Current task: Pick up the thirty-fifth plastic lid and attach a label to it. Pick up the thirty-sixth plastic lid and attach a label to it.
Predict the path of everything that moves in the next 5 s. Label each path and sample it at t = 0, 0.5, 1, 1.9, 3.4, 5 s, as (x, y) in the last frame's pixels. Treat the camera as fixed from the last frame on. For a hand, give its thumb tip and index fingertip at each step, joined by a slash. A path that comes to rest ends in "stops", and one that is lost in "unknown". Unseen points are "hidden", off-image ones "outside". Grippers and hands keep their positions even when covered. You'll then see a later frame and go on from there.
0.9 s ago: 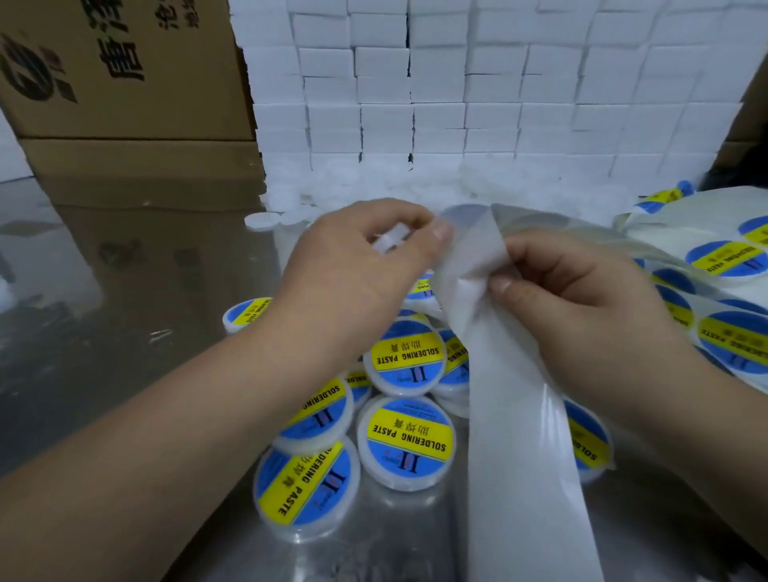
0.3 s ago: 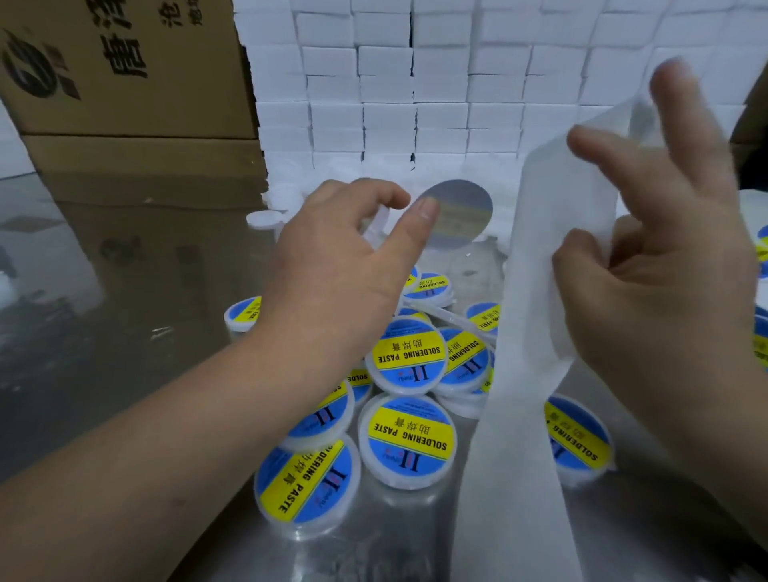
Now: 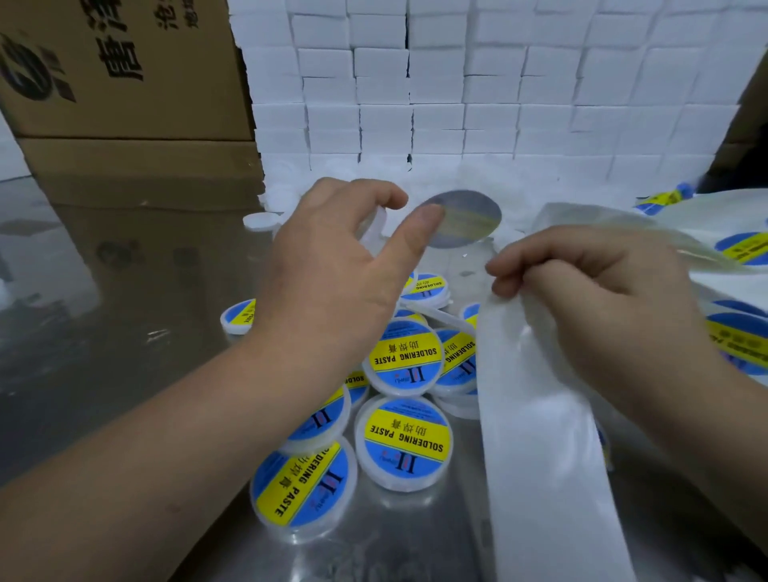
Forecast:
white plastic lid: (372, 226) (391, 230) (398, 239) (427, 263) (421, 270) hidden
round blue and yellow label: (461, 218) (473, 235) (443, 256) (437, 267) (425, 269) hidden
white label backing strip: (540, 420) (562, 421) (546, 428) (543, 435) (519, 440) (538, 390)
left hand: (439, 200)/(427, 198) (476, 254)/(436, 201) (395, 186)/(434, 167) (466, 250)/(471, 210) (428, 211)/(444, 232) (480, 228)/(507, 217)
right hand: (527, 274)/(474, 281) (499, 240)/(495, 266) (466, 253)/(464, 267) (455, 262)/(451, 278) (457, 266)/(457, 308) (533, 263)/(501, 201)

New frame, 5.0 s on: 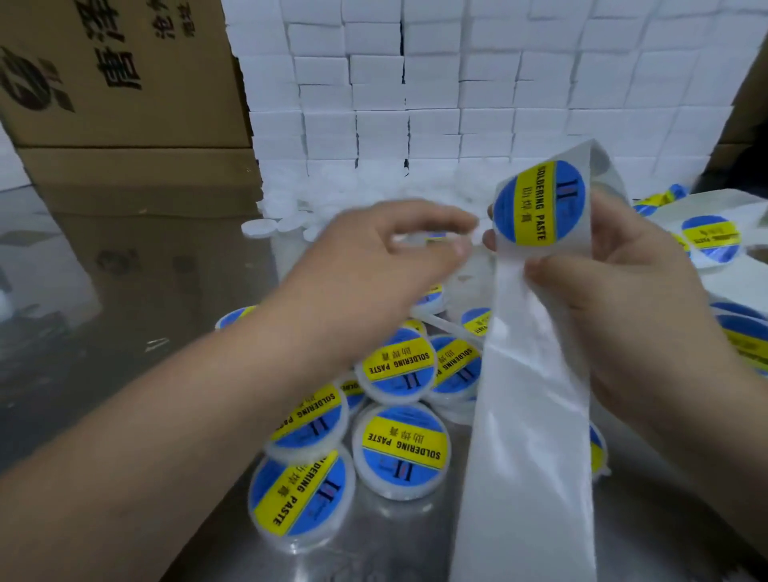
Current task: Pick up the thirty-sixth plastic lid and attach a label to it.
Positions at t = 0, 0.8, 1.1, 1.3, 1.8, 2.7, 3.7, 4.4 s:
white label backing strip: (534, 396) (535, 394) (536, 393) (536, 392) (519, 401) (530, 391) (562, 477) (562, 477)
white plastic lid: hidden hidden hidden (352, 170) hidden hidden (343, 226) (428, 285)
round blue and yellow label: (540, 204) (527, 208) (522, 209) (519, 210) (489, 228) (354, 171) (560, 168) (433, 285)

